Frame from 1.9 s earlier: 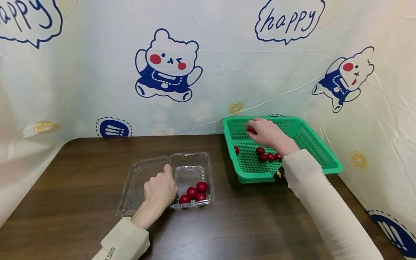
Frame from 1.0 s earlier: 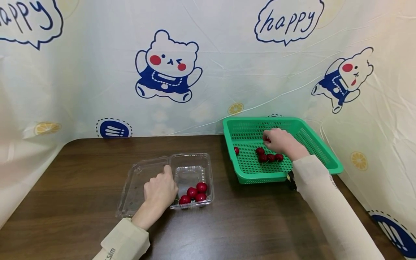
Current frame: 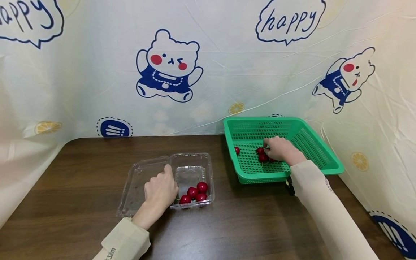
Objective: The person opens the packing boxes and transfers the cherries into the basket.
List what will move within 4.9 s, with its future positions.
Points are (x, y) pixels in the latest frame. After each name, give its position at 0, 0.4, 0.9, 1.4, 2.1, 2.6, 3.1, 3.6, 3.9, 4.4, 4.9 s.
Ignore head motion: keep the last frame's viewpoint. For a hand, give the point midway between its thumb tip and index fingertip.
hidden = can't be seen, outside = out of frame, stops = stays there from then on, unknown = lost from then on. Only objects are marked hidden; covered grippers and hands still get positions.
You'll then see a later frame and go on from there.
right hand: (259, 151) (259, 149) (260, 149) (257, 145) (233, 138) (210, 145) (193, 162) (190, 175) (190, 183) (189, 188) (188, 187)

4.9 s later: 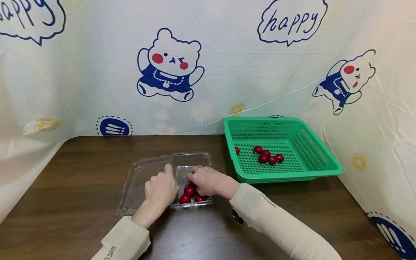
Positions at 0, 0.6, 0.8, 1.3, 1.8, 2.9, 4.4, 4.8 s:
red cherry: hidden hidden hidden hidden (195, 170) (209, 150) (261, 132) (269, 134)
red cherry: (189, 190) (188, 188) (189, 189) (193, 185) (193, 178) stops
right hand: (188, 187) (189, 184) (188, 183) (187, 175) (187, 172) (198, 155) (251, 135) (259, 137)

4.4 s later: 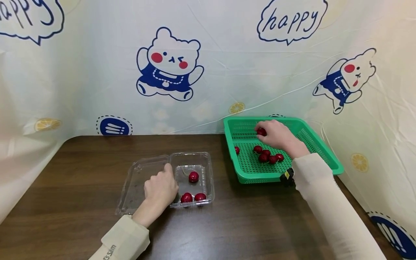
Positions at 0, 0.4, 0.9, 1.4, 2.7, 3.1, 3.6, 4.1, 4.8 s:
red cherry: (261, 131) (269, 134) (275, 138) (275, 146) (273, 150) stops
right hand: (251, 134) (259, 137) (266, 142) (268, 149) (267, 150) (267, 147) (263, 143) (245, 141) (222, 141)

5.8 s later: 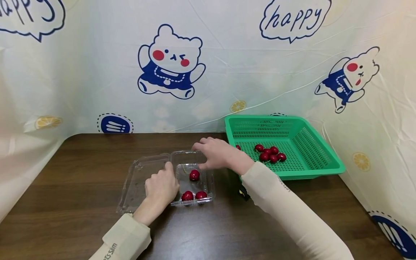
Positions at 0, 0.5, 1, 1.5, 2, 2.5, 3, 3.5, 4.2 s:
red cherry: (194, 175) (194, 175) (193, 177) hidden hidden hidden (191, 168) (201, 152) (224, 133)
right hand: (189, 159) (184, 172) (183, 179) (183, 179) (183, 178) (183, 179) (184, 170) (191, 155) (215, 138)

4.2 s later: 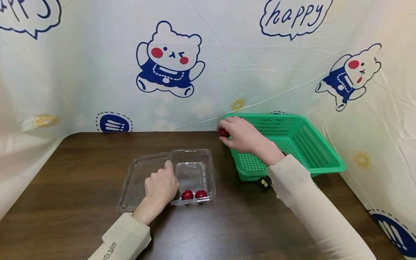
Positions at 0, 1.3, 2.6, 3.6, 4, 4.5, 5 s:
red cherry: (224, 132) (253, 137) (268, 150) (269, 153) (271, 154) (274, 157) (274, 157)
right hand: (214, 137) (245, 141) (262, 154) (263, 155) (261, 153) (256, 147) (249, 143)

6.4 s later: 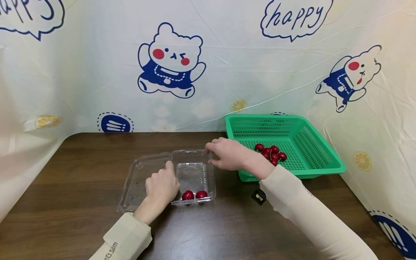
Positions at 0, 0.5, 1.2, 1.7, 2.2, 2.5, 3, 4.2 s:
red cherry: (202, 195) (202, 195) (199, 192) (197, 190) (195, 190) (194, 187) hidden (198, 165)
red cherry: (188, 196) (188, 196) (188, 196) (188, 196) (187, 193) (188, 189) (188, 188) (179, 173)
right hand: (202, 159) (192, 179) (192, 193) (189, 190) (187, 190) (189, 187) (188, 184) (192, 168)

